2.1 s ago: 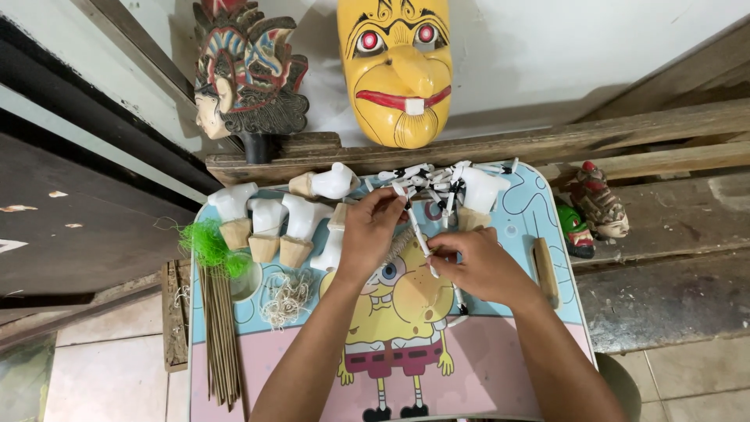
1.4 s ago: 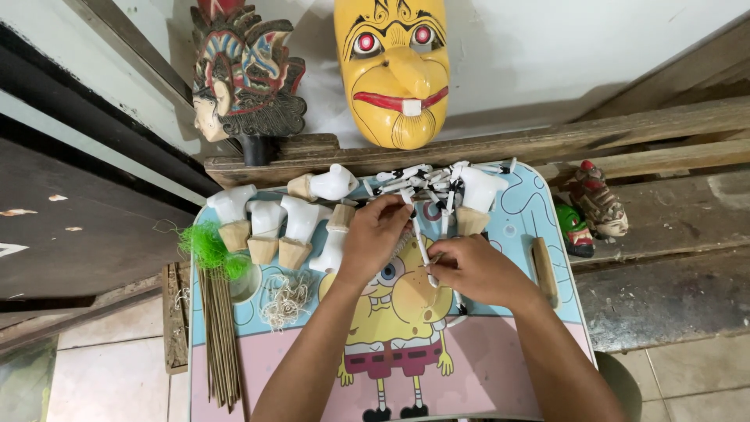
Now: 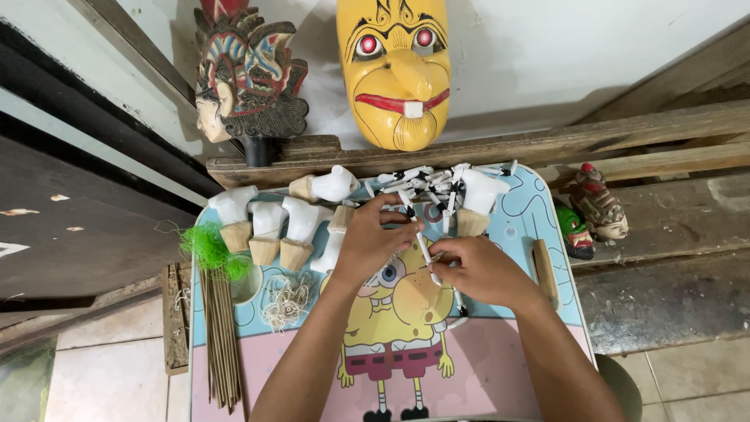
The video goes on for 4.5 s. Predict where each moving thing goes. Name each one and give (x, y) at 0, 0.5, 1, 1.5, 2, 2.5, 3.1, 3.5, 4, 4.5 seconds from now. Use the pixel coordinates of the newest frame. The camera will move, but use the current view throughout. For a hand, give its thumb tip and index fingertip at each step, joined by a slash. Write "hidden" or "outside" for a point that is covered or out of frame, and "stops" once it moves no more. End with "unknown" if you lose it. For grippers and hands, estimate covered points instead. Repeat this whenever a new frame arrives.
white puppet torso with wooden base and one arm: (478, 199) (478, 199) (478, 199) (479, 198) (485, 190) (477, 180) (463, 196) (479, 196) (477, 195) (468, 196)
right hand: (435, 264)/(424, 260) (436, 271)/(424, 266) (442, 262)/(432, 251) (463, 222)/(500, 190) (487, 209)/(514, 177) (502, 214)/(505, 164) (470, 214)/(480, 170) (471, 222)/(486, 186) (510, 205)/(485, 163) (459, 206)/(487, 167)

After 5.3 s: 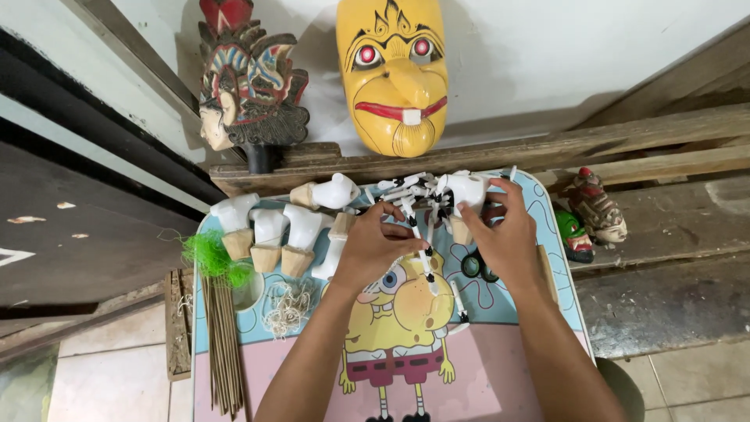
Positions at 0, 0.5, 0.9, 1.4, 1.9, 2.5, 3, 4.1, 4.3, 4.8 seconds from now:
white jointed puppet arm with black bands: (420, 245) (419, 245) (419, 246) (419, 246) (419, 247) (421, 248) (422, 248) (425, 253) (420, 251) (425, 268)
left hand: (428, 248)/(404, 226) (427, 249)/(405, 226) (427, 249)/(404, 227) (426, 248)/(404, 226) (424, 248)/(404, 228) (426, 249)/(407, 227) (429, 249)/(408, 228) (430, 256)/(412, 230) (426, 260)/(407, 233) (410, 308)/(408, 285)
right hand: (463, 209)/(493, 184) (461, 216)/(494, 189) (475, 209)/(501, 190) (441, 246)/(436, 247) (445, 249)/(443, 259) (454, 247)/(451, 258) (448, 295)/(452, 292) (435, 275)/(431, 270) (445, 273)/(438, 269) (448, 267)/(441, 260)

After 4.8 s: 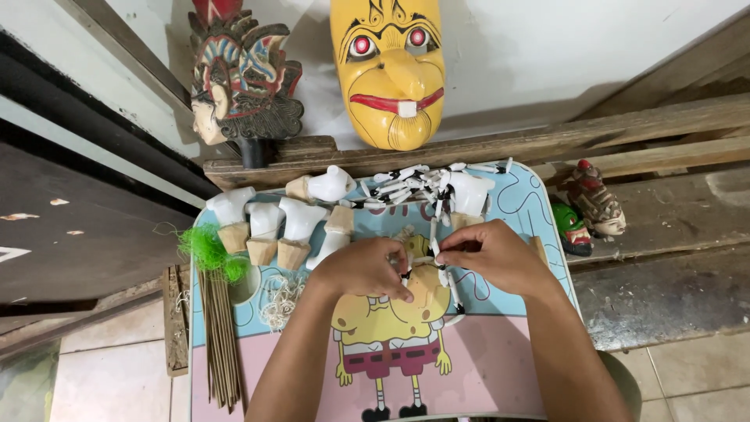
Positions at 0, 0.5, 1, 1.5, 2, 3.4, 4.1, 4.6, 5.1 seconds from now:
white jointed puppet arm with black bands: (422, 260) (421, 259) (407, 242) (407, 250) (406, 259) (407, 268) stops
left hand: (407, 301)/(405, 278) (427, 259)/(433, 229) (403, 204)/(413, 202) (429, 226)/(438, 205) (412, 211)/(417, 215) (438, 250)/(444, 253) stops
right hand: (445, 260)/(438, 253) (438, 249)/(432, 241) (456, 214)/(458, 201) (434, 219)/(438, 210) (423, 239)/(423, 229) (443, 241)/(437, 232) stops

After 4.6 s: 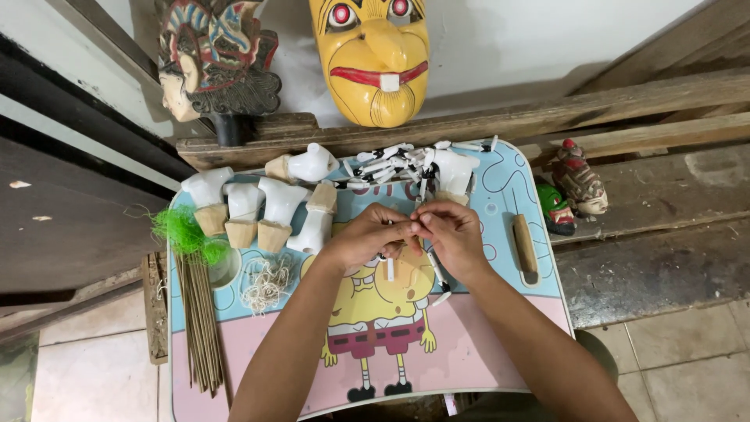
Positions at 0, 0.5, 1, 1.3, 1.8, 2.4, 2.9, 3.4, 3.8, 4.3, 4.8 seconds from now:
white jointed puppet arm with black bands: (390, 251) (390, 250) (390, 250) (391, 248) (388, 245) (387, 246) (395, 242) (403, 237) (407, 235) stops
left hand: (421, 227)/(426, 235) (421, 226)/(427, 233) (421, 227)/(425, 237) (422, 226)/(430, 219) (418, 213)/(421, 203) (414, 214)/(418, 207) (396, 222)/(421, 188) (409, 213)/(414, 192) (414, 211)/(428, 193) (422, 223)/(424, 203) (423, 222)/(425, 205)

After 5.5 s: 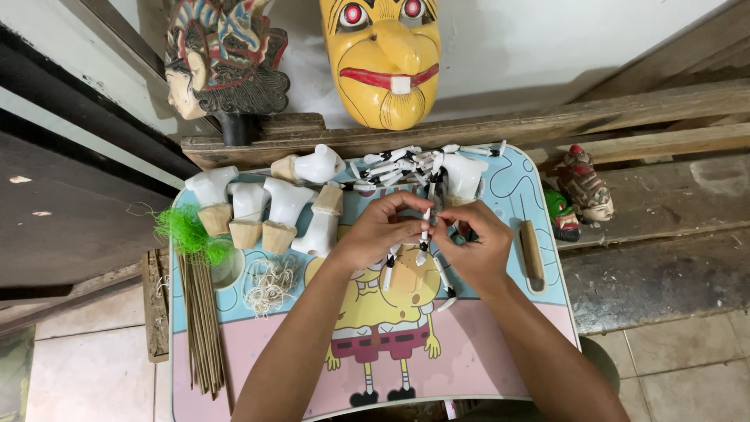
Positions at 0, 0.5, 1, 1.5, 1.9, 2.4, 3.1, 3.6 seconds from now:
left hand: (430, 227)/(431, 208) (430, 227)/(435, 208) (430, 227)/(436, 208) (429, 226)/(435, 209) (431, 228)/(438, 210) (430, 227)/(432, 202) (431, 223)/(429, 209) (423, 208)/(429, 207)

